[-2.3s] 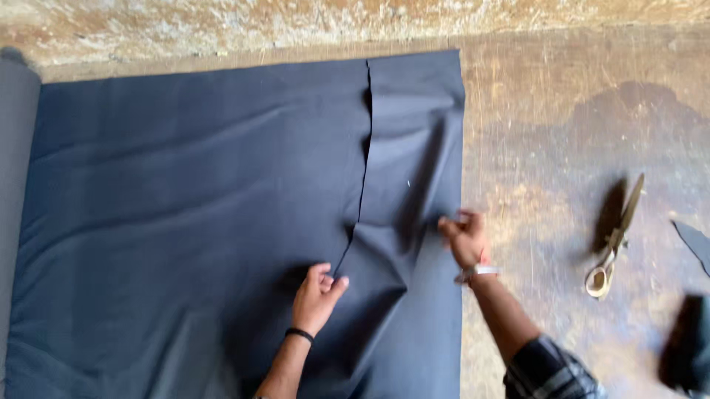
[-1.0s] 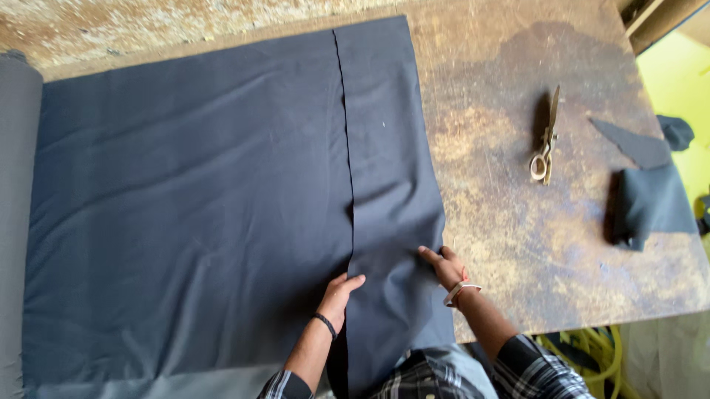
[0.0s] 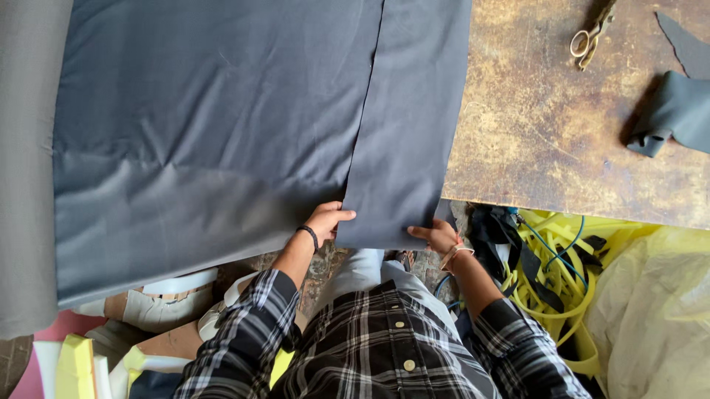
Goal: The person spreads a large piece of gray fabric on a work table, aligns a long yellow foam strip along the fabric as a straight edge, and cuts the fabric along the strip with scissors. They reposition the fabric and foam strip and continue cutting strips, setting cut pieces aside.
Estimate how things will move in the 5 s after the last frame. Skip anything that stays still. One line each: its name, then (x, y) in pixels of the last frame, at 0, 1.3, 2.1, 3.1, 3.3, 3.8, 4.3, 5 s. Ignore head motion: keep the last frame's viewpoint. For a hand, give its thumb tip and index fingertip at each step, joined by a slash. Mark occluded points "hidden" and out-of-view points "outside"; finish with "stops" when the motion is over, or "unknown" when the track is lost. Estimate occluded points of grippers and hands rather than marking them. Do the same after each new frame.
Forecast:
long gray fabric strip: (408, 100) (388, 130) (387, 167) (394, 115) (405, 105) stops
left hand: (354, 214)/(355, 211) (350, 257)/(350, 247) (361, 242)/(354, 238) (423, 161)/(415, 129) (380, 144)/(361, 116) (459, 146)/(458, 112) (413, 118)/(405, 88) (423, 31)/outside
right hand: (408, 228)/(416, 224) (394, 245)/(400, 241) (402, 309)/(397, 289) (408, 294)/(412, 289) (410, 293)/(415, 294) (407, 290)/(412, 291) (473, 173)/(475, 174) (477, 18)/outside

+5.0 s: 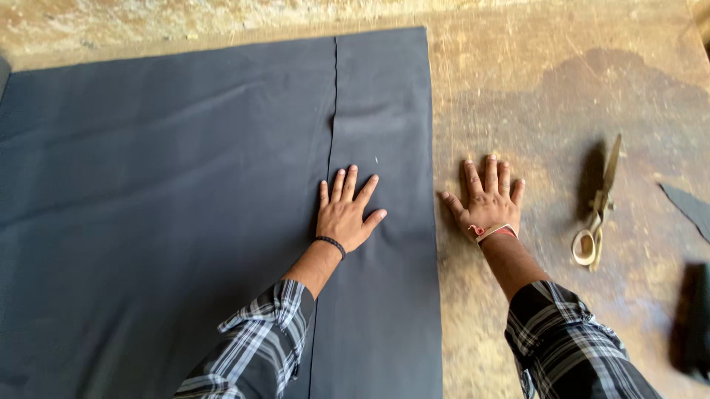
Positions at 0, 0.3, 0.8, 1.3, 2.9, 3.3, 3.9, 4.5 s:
large metal scissors: (600, 206) (600, 206) (600, 206) (600, 206) hidden hidden outside outside
large gray fabric sheet on a roll: (155, 233) (155, 233) (155, 233) (155, 233) outside outside outside outside
left hand: (383, 211)/(374, 175) (375, 130)/(356, 101) (416, 75)/(406, 46) (410, 248)/(391, 209) (412, 381)/(389, 380) (424, 388)/(412, 380) (431, 398)/(410, 380) outside/(415, 395)
right hand: (443, 193)/(471, 158) (444, 170)/(473, 134) (451, 174)/(476, 139) (445, 171)/(471, 137) unknown

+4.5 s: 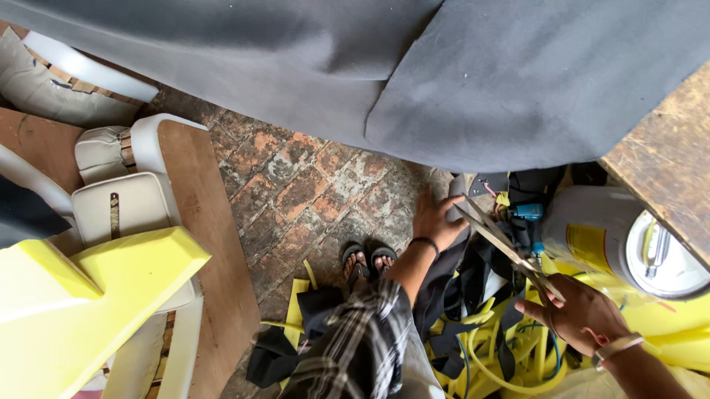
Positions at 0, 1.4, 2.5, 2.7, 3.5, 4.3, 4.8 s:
large metal scissors: (519, 262) (452, 286) (376, 234) (362, 242) (320, 240) (319, 229) (335, 193)
large gray fabric sheet on a roll: (255, 50) (280, 118) (263, 66) (232, 48) outside outside outside
left hand: (472, 216)/(463, 191) (427, 308)/(427, 306) (372, 334)/(376, 328) (337, 343)/(341, 336) (305, 241)/(313, 230) (279, 243)/(278, 239) (276, 233)/(288, 233)
right hand: (518, 305)/(546, 301) (447, 333)/(467, 314) (363, 266)/(389, 261) (342, 278)/(366, 275) (266, 267)/(284, 262) (274, 246)/(279, 253) (281, 212)/(288, 212)

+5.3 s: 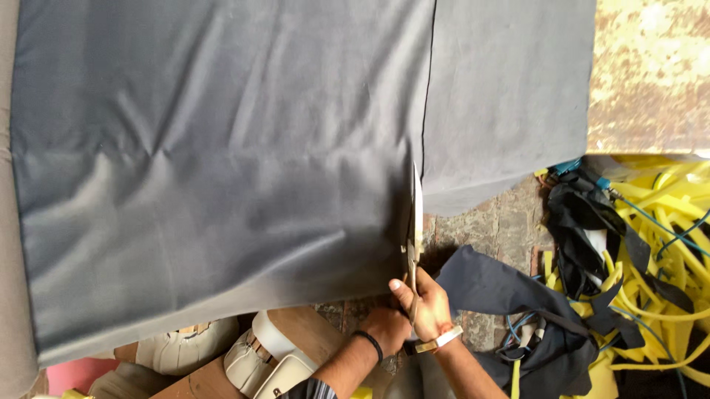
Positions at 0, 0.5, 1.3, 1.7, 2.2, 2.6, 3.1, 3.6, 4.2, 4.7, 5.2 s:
large metal scissors: (414, 244) (413, 230) (425, 192) (429, 164) (429, 105) (427, 67) (436, 19) outside outside outside outside
large gray fabric sheet on a roll: (216, 111) (215, 94) (237, 60) stops
left hand: (404, 330)/(403, 329) (425, 336)/(430, 325) (384, 142)/(384, 50) (381, 153)/(386, 53) (376, 146)/(379, 51) (373, 130)/(376, 38) (382, 55)/outside (386, 26)/outside outside outside outside
right hand: (391, 282)/(400, 285) (389, 266)/(399, 278) (395, 227)/(402, 248) (398, 191)/(403, 218) (401, 133)/(407, 162) (402, 89)/(412, 125) (407, 49)/(418, 88) (408, 6)/(417, 49) outside/(419, 1) outside outside

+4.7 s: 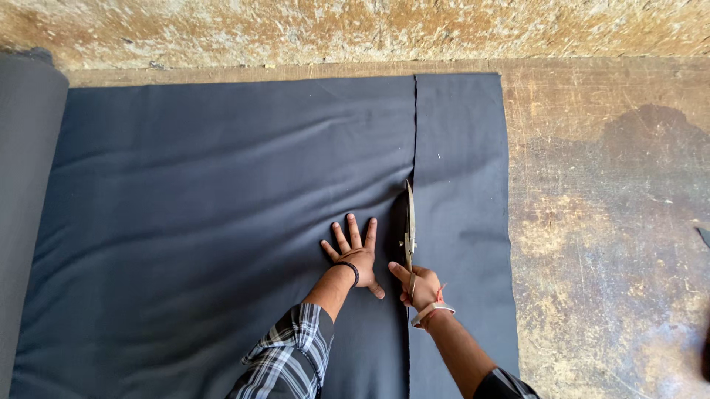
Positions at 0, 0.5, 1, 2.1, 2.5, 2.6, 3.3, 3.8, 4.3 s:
large metal scissors: (408, 244) (404, 194) (402, 165) (398, 136) (396, 114) (396, 113) (397, 83) (513, 216) (573, 326)
left hand: (381, 299)/(370, 218) (383, 287)/(378, 207) (386, 278)/(383, 198) (397, 254)/(389, 179) (397, 253)/(389, 176) (396, 253)/(389, 176) (395, 253)/(387, 177) (392, 254)/(384, 180) (408, 323)/(401, 298)
right hand: (390, 260)/(400, 281) (392, 222)/(400, 243) (394, 189)/(405, 208) (398, 170)/(411, 189) (395, 148)/(408, 168) (394, 145)/(408, 163) (387, 118)/(401, 142) (485, 235)/(491, 260) (525, 349)/(530, 342)

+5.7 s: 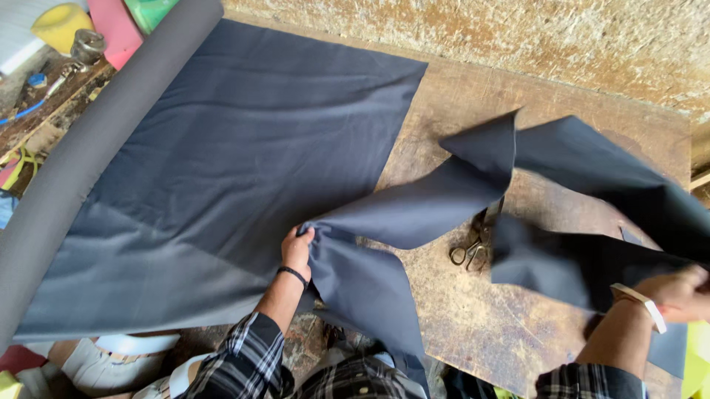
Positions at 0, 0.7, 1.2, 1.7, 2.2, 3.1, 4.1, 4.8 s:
long gray fabric strip: (632, 216) (557, 202) stops
long gray fabric strip: (383, 227) (400, 246) (428, 261) (404, 245) (363, 221) (334, 181) (349, 198) (369, 167)
large gray fabric sheet on a roll: (227, 183) (233, 190) (231, 174) (238, 177) (240, 164) stops
left hand: (314, 227)/(314, 223) (345, 283)/(348, 285) (318, 298)/(308, 296) (306, 316)/(303, 318) (353, 249)/(352, 229) (282, 217)/(290, 208) (343, 166)/(344, 154) (376, 97)/(374, 89)
right hand: (675, 254)/(677, 251) (409, 208)/(400, 206) (439, 226)/(434, 218) (396, 223)/(394, 223) (336, 168)/(353, 144) (347, 175)/(376, 178) (375, 172)/(392, 165) (411, 113)/(421, 109)

